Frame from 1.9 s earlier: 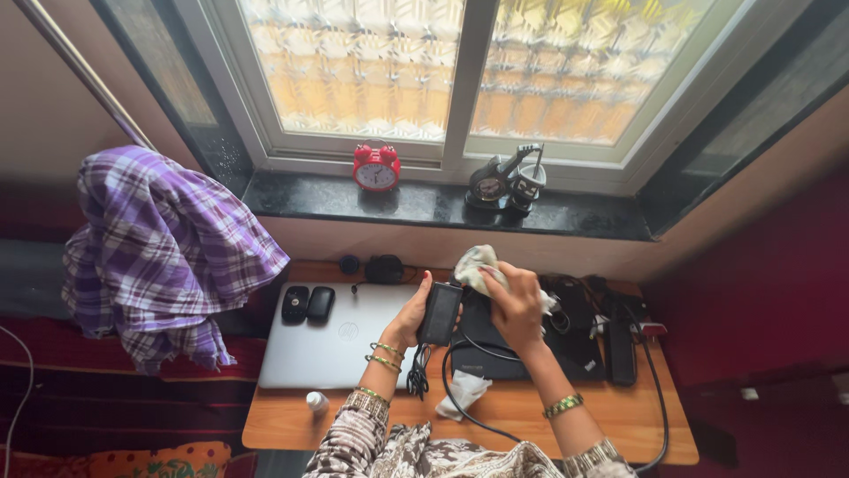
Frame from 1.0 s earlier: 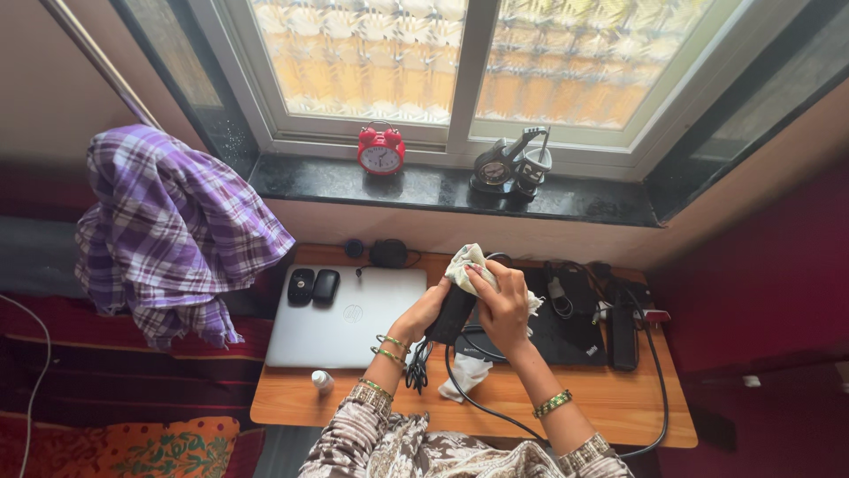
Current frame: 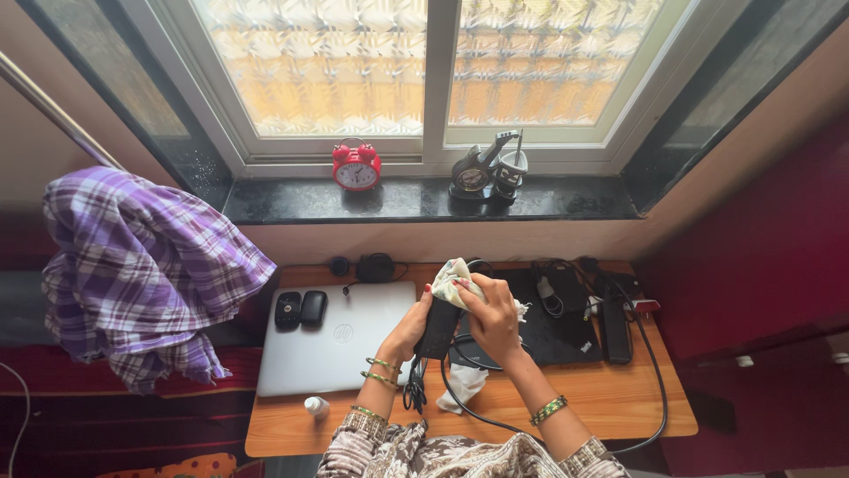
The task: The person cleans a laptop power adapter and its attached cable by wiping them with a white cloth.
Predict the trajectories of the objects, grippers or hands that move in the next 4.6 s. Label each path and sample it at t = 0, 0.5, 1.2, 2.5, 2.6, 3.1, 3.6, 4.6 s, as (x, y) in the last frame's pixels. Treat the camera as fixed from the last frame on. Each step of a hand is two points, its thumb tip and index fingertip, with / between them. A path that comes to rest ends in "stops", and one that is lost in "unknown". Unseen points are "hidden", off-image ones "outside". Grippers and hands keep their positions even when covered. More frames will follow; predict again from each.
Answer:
black laptop power adapter with bundled cable: (439, 328) (437, 329) (433, 331) (424, 331) (431, 327) (434, 286) (431, 289) (454, 294)
white patterned cleaning cloth: (456, 283) (451, 279) (457, 271) (541, 320) (527, 315) (437, 326) (518, 324) (531, 335)
black detachable power cord: (478, 262) (477, 263) (451, 298) (471, 263) (471, 257) (453, 223) (418, 241) (436, 230)
left hand: (425, 284)/(456, 312) (425, 287)/(452, 316) (423, 293)/(452, 315) (407, 292)/(449, 307) (414, 288)/(454, 305) (408, 257)/(449, 280) (429, 270)/(443, 271) (481, 294)/(447, 275)
right hand: (470, 307)/(461, 286) (471, 300)/(460, 278) (471, 298)/(468, 270) (544, 319)/(559, 295) (532, 315)/(545, 289) (459, 346)/(446, 319) (525, 318)/(527, 308) (529, 331)/(549, 311)

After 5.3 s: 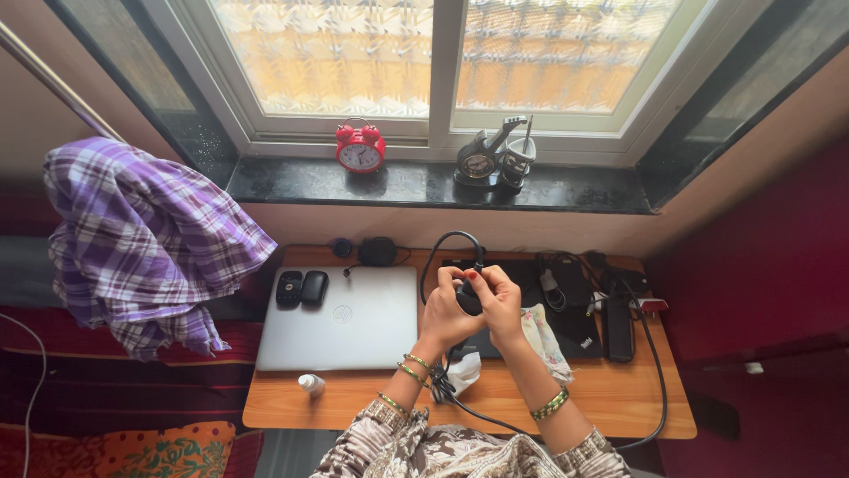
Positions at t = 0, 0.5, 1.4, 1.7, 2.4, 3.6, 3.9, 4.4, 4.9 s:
black laptop power adapter with bundled cable: (468, 296) (473, 299) (441, 290) (445, 295) (431, 288) (439, 273) (444, 273) (447, 296) (432, 294)
white patterned cleaning cloth: (544, 341) (544, 341) (532, 317) (475, 279) (453, 309) (446, 362) (465, 341) (472, 287) (484, 325)
black detachable power cord: (458, 234) (462, 237) (405, 233) (417, 231) (404, 265) (387, 241) (388, 226) (419, 222) (401, 219)
left hand: (494, 308)/(461, 275) (492, 313)/(464, 277) (437, 265)/(429, 247) (443, 269)/(438, 260) (414, 262)/(434, 266) (399, 257)/(437, 254) (410, 251)/(446, 254) (426, 263)/(450, 268) (412, 262)/(442, 267)
right hand: (469, 277)/(465, 279) (479, 276)/(474, 282) (528, 332)/(541, 307) (485, 298)/(491, 267) (472, 340)/(473, 309) (470, 378)/(453, 342) (489, 371)/(478, 338) (490, 312)/(482, 283) (497, 337)/(490, 311)

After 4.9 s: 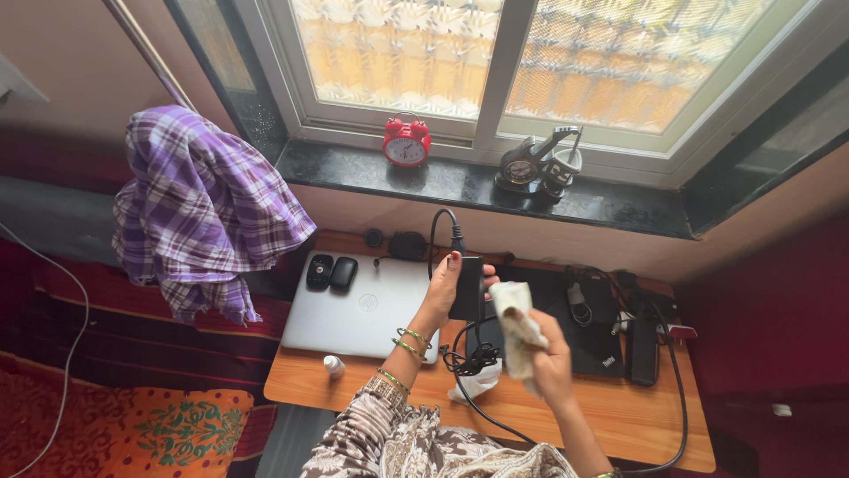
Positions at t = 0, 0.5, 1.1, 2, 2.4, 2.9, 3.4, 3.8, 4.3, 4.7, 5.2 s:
black laptop power adapter with bundled cable: (466, 288) (464, 315) (459, 326) (453, 287) (485, 312) (479, 298) (478, 318) (484, 305) (485, 312) (481, 350) (477, 302)
white patterned cleaning cloth: (516, 325) (540, 265) (518, 314) (523, 343) (460, 307) (549, 341) (557, 327) stops
black detachable power cord: (443, 210) (491, 229) (496, 250) (418, 234) (440, 240) (441, 228) (471, 237) (480, 239) (487, 243) (523, 224) (519, 230)
left hand: (450, 254)/(478, 262) (456, 272)/(483, 295) (462, 272)/(488, 303) (413, 254)/(463, 264) (464, 264)/(497, 268) (460, 257)/(487, 271) (502, 304)/(492, 294) (506, 309)/(501, 297) (507, 306)/(500, 296) (516, 346)/(513, 341) (499, 296)/(492, 286)
right hand: (526, 339)/(522, 312) (552, 292)/(552, 270) (547, 328)/(526, 304) (541, 351)/(535, 324) (507, 309)/(502, 276) (569, 360)/(558, 329) (530, 292)/(519, 283) (493, 268)/(479, 272) (498, 268)/(490, 273) (551, 235)/(537, 239) (546, 250)/(529, 249)

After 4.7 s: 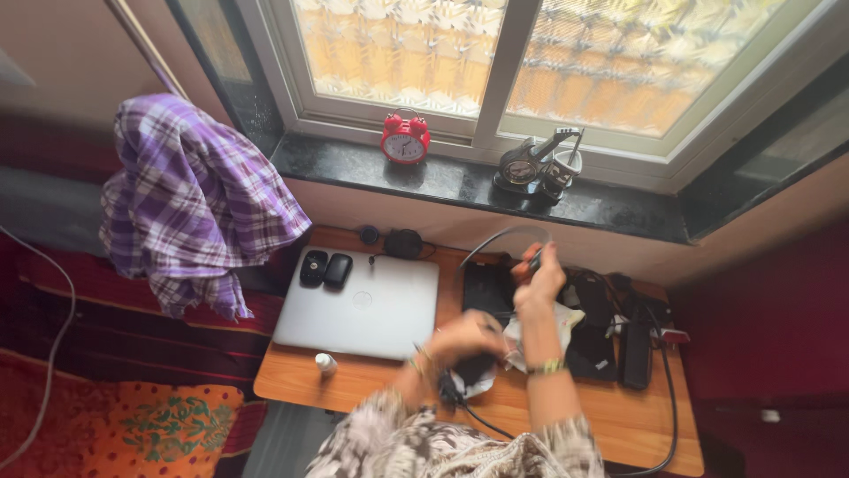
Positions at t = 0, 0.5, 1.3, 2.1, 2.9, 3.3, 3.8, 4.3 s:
black laptop power adapter with bundled cable: (475, 356) (471, 308) (449, 295) (433, 301) (446, 295) (458, 317) (490, 311) (468, 314)
white patterned cleaning cloth: (557, 332) (557, 332) (557, 332) (557, 332) (567, 290) (495, 271) (517, 259) (532, 299)
black detachable power cord: (517, 230) (516, 234) (517, 242) (514, 250) stops
left hand: (509, 351)/(507, 347) (493, 302)/(487, 292) (470, 304)/(456, 286) (443, 287)/(428, 285) (451, 300)/(438, 279) (480, 317)/(474, 298) (478, 321)/(477, 303) (480, 323)/(484, 302)
right hand: (545, 242)/(532, 246) (540, 256)/(523, 255) (546, 268)/(551, 258) (545, 298)/(546, 269) (573, 326)/(598, 313) (498, 330)/(492, 300) (528, 327)/(530, 286) (502, 342)/(493, 315)

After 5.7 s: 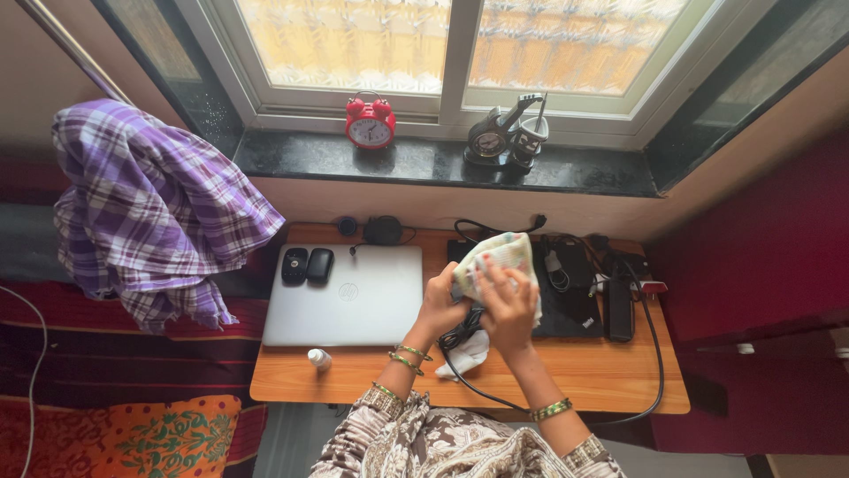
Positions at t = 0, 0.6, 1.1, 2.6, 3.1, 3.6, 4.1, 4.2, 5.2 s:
black laptop power adapter with bundled cable: (459, 289) (453, 280) (464, 275) (419, 228) (436, 228) (442, 232) (423, 232) (429, 228) (441, 266)
white patterned cleaning cloth: (497, 268) (496, 279) (503, 259) (511, 287) (461, 269) (490, 248) (548, 266) (531, 275) (477, 315)
left hand: (472, 294)/(470, 276) (476, 291)/(469, 274) (470, 288)/(467, 268) (397, 209)/(406, 195) (414, 207)/(426, 197) (447, 224)/(449, 211) (429, 220)/(431, 211) (436, 217)/(442, 208) (447, 266)/(471, 256)
right hand: (493, 300)/(484, 273) (485, 311)/(473, 291) (500, 297)/(485, 268) (514, 294)/(515, 266) (455, 268)/(461, 247) (501, 227)/(493, 227) (576, 258)/(579, 249) (559, 279)/(562, 264) (476, 264)/(473, 263)

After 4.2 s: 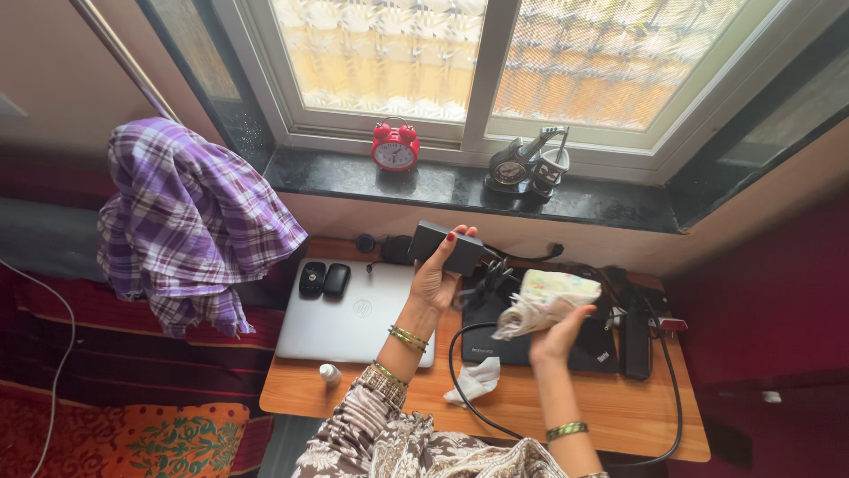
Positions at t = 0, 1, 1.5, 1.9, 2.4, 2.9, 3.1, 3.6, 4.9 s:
black laptop power adapter with bundled cable: (446, 248) (455, 286) (427, 284) (426, 287) (429, 292) (434, 294) (419, 286) (433, 283) (414, 266)
white patterned cleaning cloth: (545, 301) (489, 338) (498, 320) (495, 300) (486, 295) (499, 282) (524, 287) (486, 300) (561, 315)
left hand: (453, 238)/(459, 230) (461, 287)/(485, 278) (417, 272)/(446, 271) (419, 276)/(455, 268) (434, 279)/(469, 267) (429, 278)/(450, 278) (412, 277)/(435, 275) (426, 269)/(463, 263) (415, 264)/(457, 265)
right hand: (573, 307)/(577, 292) (491, 286)/(487, 286) (487, 304)/(489, 294) (538, 298)/(513, 275) (476, 287)/(495, 258) (510, 270)/(502, 276) (548, 273)/(546, 272) (459, 328)/(482, 283) (547, 321)/(574, 303)

